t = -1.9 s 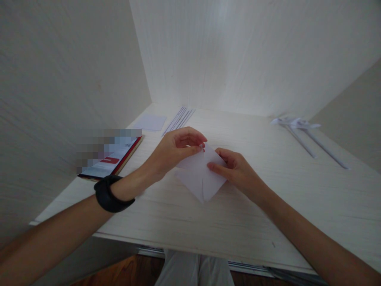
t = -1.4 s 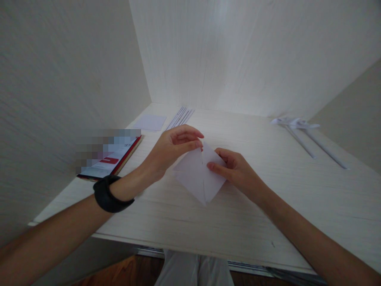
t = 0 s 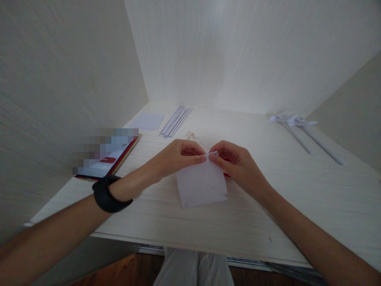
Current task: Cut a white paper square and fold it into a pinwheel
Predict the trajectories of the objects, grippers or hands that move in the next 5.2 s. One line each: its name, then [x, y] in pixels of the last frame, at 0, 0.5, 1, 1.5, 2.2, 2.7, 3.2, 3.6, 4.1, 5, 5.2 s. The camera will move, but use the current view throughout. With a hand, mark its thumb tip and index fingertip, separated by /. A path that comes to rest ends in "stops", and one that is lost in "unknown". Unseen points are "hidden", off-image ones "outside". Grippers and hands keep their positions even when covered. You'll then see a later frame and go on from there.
white paper square with diagonal slits: [202, 180] [206, 185] [206, 186] [204, 186] [201, 184] [200, 184] [200, 183] [200, 183] [201, 184] [198, 187] [199, 188]
left hand: [211, 160]/[208, 162] [211, 161]/[208, 162] [212, 159]/[207, 163] [214, 159]/[209, 161] [209, 156]/[207, 158] [207, 154]/[206, 157] [209, 153]/[207, 157] [210, 157]/[207, 156] [210, 159]/[207, 159] stops

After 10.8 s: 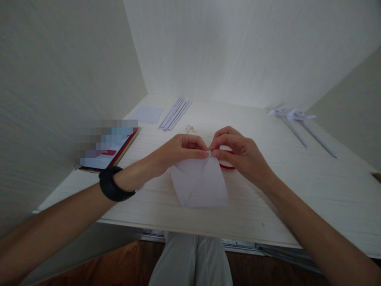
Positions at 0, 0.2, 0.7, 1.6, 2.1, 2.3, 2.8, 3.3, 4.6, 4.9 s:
white paper square with diagonal slits: [199, 180] [198, 182] [198, 186] [195, 186] [196, 184] [198, 184] [198, 182] [202, 184] [186, 173] [183, 173]
left hand: [213, 157]/[205, 155] [214, 159]/[207, 157] [213, 162]/[211, 162] [212, 158]/[209, 158] [211, 154]/[209, 155] [211, 153]/[211, 155] [212, 154]/[211, 158] [216, 156]/[214, 158] [219, 153]/[213, 154] [217, 152]/[212, 153]
right hand: [210, 152]/[210, 151] [208, 155]/[209, 152] [211, 158]/[213, 160] [211, 156]/[212, 159] [210, 151]/[213, 152] [210, 151]/[214, 152] [212, 153]/[215, 155] [214, 154]/[217, 154] [213, 152]/[217, 152] [211, 151]/[215, 151]

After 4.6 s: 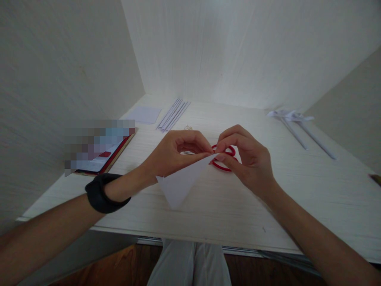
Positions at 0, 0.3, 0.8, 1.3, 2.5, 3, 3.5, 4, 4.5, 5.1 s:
white paper square with diagonal slits: [183, 178] [181, 178] [180, 162] [186, 158] [186, 164] [187, 168] [185, 169] [185, 169] [188, 164] [194, 166]
red-handled scissors: [220, 158] [220, 158] [217, 157] [223, 138] [231, 146] [227, 147] [227, 148] [226, 148] [220, 143] [220, 154]
left hand: [219, 156]/[212, 158] [216, 155]/[211, 156] [201, 138]/[201, 139] [196, 133]/[199, 136] [197, 139]/[202, 138] [196, 141]/[201, 140] [198, 140]/[201, 141] [199, 139]/[201, 141] [200, 135]/[200, 137] [196, 134]/[194, 135]
right hand: [212, 155]/[216, 156] [210, 154]/[215, 154] [218, 160]/[216, 156] [220, 145]/[223, 136] [216, 155]/[235, 140] [213, 156]/[230, 140] [214, 152]/[229, 142] [216, 151]/[231, 146] [219, 146]/[225, 140] [218, 157]/[218, 152]

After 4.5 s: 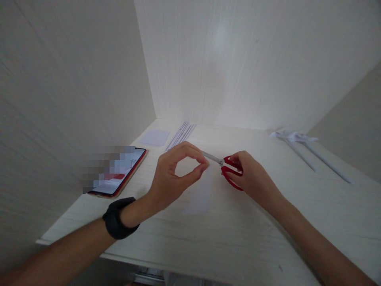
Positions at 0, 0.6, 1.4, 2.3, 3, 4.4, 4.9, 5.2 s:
white paper square with diagonal slits: [197, 191] [202, 192] [209, 211] [212, 208] [208, 205] [214, 179] [212, 178] [209, 175]
red-handled scissors: [226, 167] [226, 177] [228, 182] stops
left hand: [207, 164]/[207, 167] [203, 162]/[202, 163] [214, 181]/[214, 172] [212, 180]/[213, 168] [211, 179]/[215, 167] [217, 179]/[214, 176] [216, 178]/[212, 176] [215, 175]/[212, 171]
right hand: [225, 169]/[230, 164] [225, 179]/[224, 175] [210, 180]/[216, 178] [214, 178]/[216, 175] [218, 174]/[217, 176] [230, 162]/[232, 163] [228, 166]/[228, 161] [227, 165]/[226, 161]

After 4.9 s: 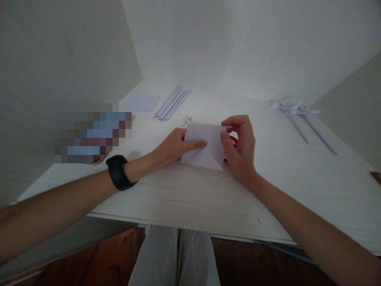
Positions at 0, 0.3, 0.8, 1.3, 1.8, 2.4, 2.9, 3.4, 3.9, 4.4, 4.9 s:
white paper square with diagonal slits: [204, 146] [201, 143] [203, 144] [203, 150] [216, 139] [222, 146] [219, 149] [222, 146] [220, 144] [219, 142] [213, 134]
left hand: [208, 145]/[205, 145] [207, 142]/[205, 139] [208, 141]/[204, 139] [205, 146]/[207, 146] [222, 136]/[218, 133] [226, 145]/[223, 145] [223, 139]/[221, 147] [223, 140]/[221, 145] [225, 144]/[226, 144] [220, 140]/[226, 137] [218, 130]/[218, 129]
right hand: [223, 133]/[224, 127] [222, 132]/[222, 127] [218, 132]/[221, 126] [229, 151]/[229, 138] [242, 136]/[241, 127] [234, 128]/[234, 128] [234, 134]/[235, 134] [241, 131]/[241, 132] [231, 138]/[231, 140] [238, 138]/[227, 131] [227, 143]/[219, 126]

